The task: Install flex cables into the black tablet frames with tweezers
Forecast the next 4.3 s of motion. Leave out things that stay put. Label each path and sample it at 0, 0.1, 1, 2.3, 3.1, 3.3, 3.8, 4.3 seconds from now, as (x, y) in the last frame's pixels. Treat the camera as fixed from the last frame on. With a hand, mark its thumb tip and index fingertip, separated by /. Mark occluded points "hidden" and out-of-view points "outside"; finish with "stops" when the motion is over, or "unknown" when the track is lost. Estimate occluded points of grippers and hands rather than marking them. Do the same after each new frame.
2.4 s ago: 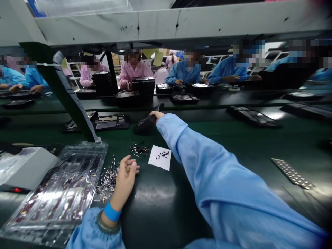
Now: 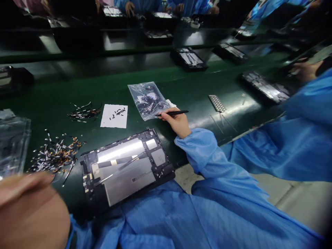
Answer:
black tweezers: (173, 113) (172, 115) (127, 135) (139, 127) (138, 132) (139, 133) (140, 131) (115, 164)
thin black flex cable: hidden hidden hidden hidden hidden hidden outside (91, 151)
right hand: (160, 114)/(163, 114) (158, 116)/(160, 117) (116, 135)/(124, 139) (120, 134)/(129, 133) (124, 141)/(126, 138) (124, 141)/(126, 139) (130, 134)/(129, 141) (100, 162)/(92, 161)

